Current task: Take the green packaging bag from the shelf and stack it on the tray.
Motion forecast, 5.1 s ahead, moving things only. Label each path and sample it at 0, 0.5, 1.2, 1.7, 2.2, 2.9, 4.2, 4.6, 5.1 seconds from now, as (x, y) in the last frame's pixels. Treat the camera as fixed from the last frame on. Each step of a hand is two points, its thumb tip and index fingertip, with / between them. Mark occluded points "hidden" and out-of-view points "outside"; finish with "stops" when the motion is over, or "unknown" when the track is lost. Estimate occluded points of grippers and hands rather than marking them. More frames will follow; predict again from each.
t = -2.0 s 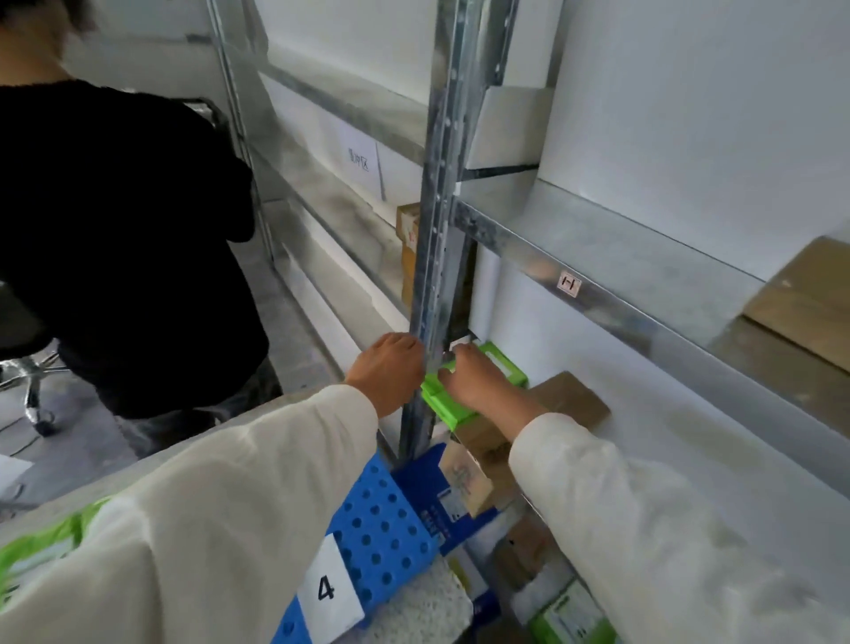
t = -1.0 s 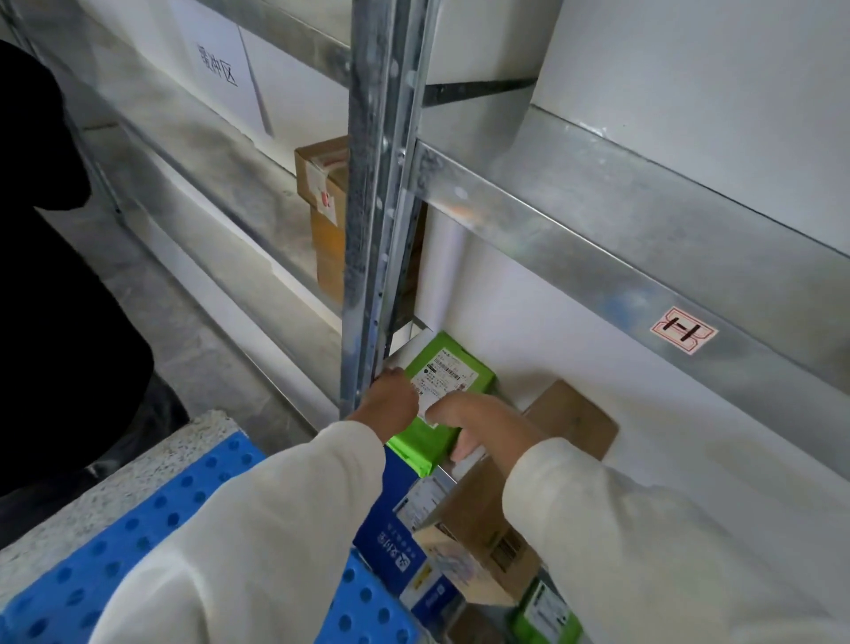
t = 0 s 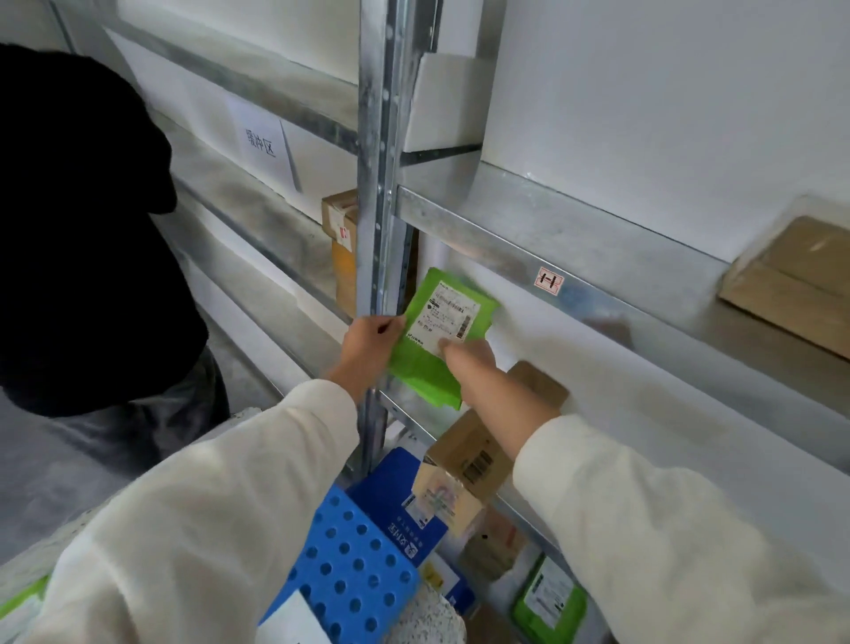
green packaging bag with white label: (442, 335) (395, 430) outside outside outside outside outside stops
left hand: (403, 316)/(407, 335) (344, 446)/(354, 447) outside outside outside outside outside outside outside
right hand: (441, 342)/(451, 344) (437, 420)/(427, 411) (189, 637)/(202, 616) outside outside outside outside outside outside

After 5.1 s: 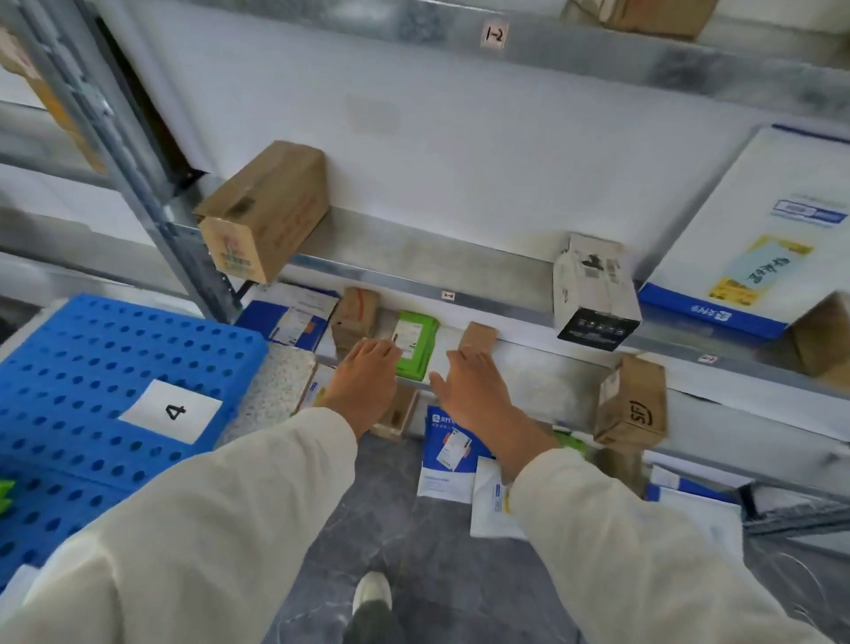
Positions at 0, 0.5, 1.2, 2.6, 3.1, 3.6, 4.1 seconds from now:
green packaging bag with white label: (413, 344) (413, 344) (412, 341) (377, 358) (294, 361) (32, 416) outside
left hand: (393, 367)/(402, 342) (389, 344)/(388, 338) (395, 345)/(389, 343) (357, 380)/(354, 381) (264, 392)/(266, 393) (13, 471)/(16, 467) outside
right hand: (432, 370)/(447, 360) (413, 339)/(424, 337) (411, 344)/(420, 350) (390, 375)/(393, 370) (321, 368)/(319, 377) (103, 402)/(113, 410) outside

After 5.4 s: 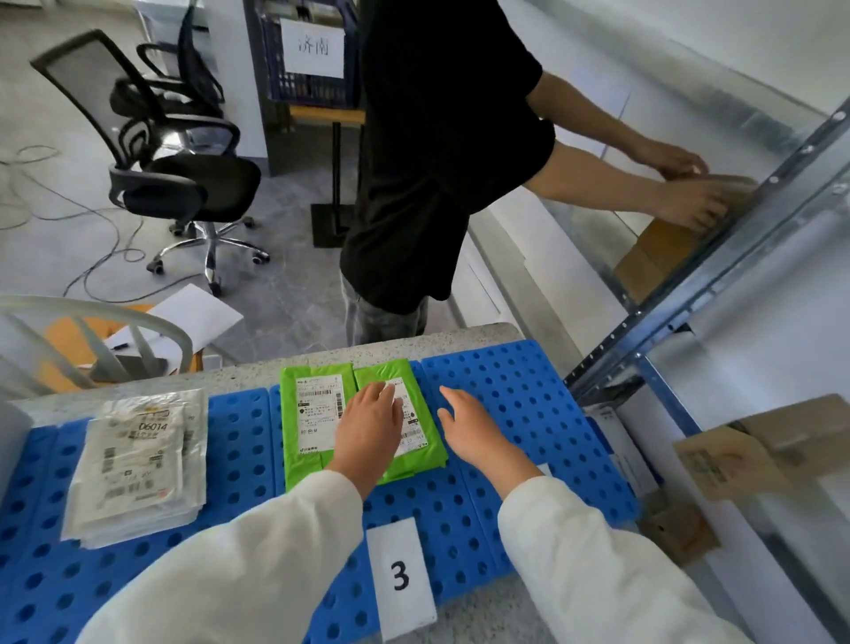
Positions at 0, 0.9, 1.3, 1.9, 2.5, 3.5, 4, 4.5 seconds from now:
green packaging bag with white label: (402, 418) (394, 389) stops
left hand: (398, 395)/(391, 380) outside unknown
right hand: (441, 405)/(444, 383) outside unknown

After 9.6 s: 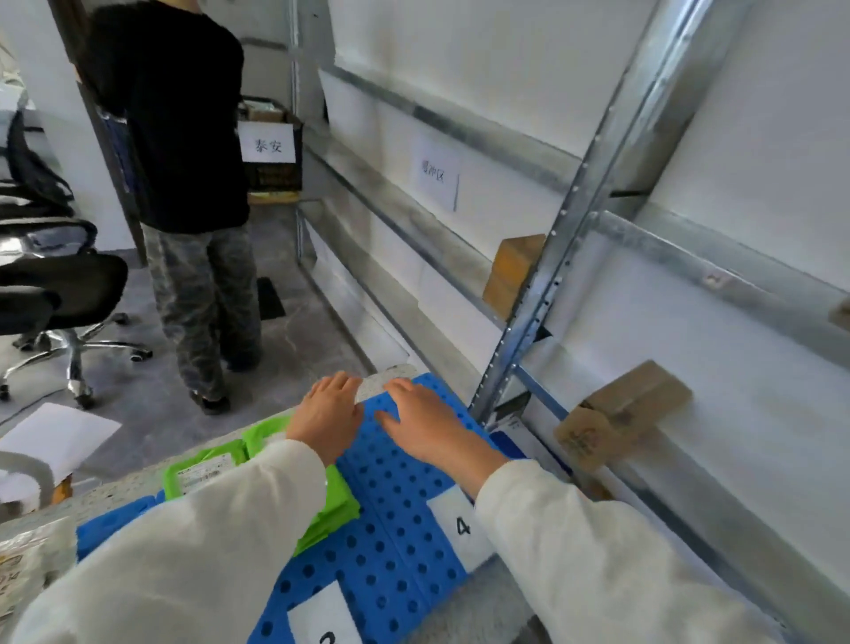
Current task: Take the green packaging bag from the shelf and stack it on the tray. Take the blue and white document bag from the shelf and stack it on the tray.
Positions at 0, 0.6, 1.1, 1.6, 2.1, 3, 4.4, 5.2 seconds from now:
blue and white document bag: outside outside outside outside outside outside outside (612, 608)
left hand: (361, 399)/(359, 374) (818, 475)/(809, 417) outside outside outside outside outside outside
right hand: (376, 407)/(389, 382) outside outside outside outside outside outside (680, 598)/(664, 580)

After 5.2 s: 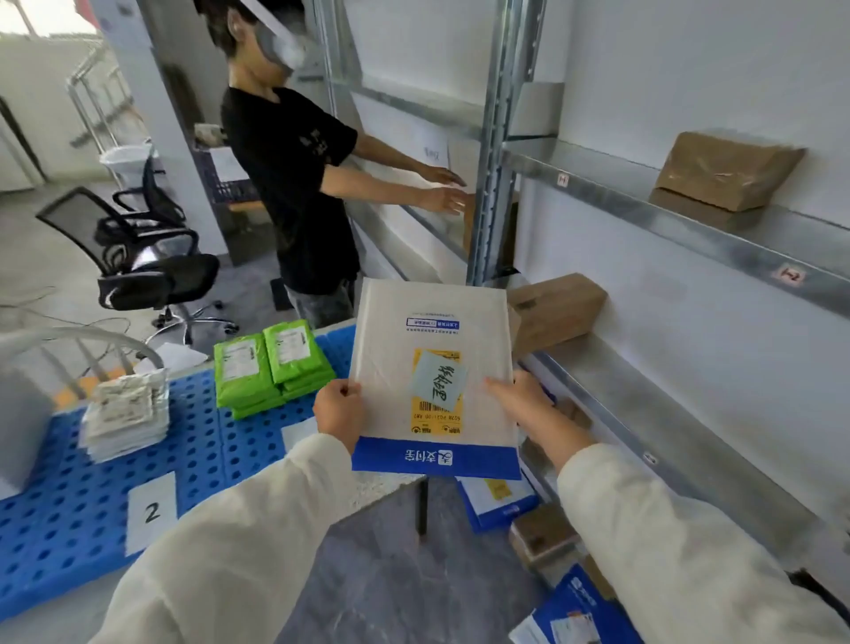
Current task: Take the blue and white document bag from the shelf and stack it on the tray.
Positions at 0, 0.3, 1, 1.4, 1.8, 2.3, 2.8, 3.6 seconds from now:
blue and white document bag: (434, 378) (423, 357) (395, 320) (385, 321) (386, 326) (373, 331) (372, 332) (368, 316)
left hand: (352, 388)/(360, 391) (348, 384)/(359, 385) (345, 336)/(349, 346) (347, 340)/(348, 350) (348, 344)/(348, 352) (347, 353)/(337, 353) (345, 358)/(334, 351) (421, 317)/(421, 301)
right hand: (483, 375)/(489, 377) (476, 348)/(479, 332) (433, 312)/(437, 301) (423, 311)/(424, 298) (421, 321)/(419, 313) (411, 328)/(408, 316) (407, 328)/(406, 322) (425, 321)/(436, 316)

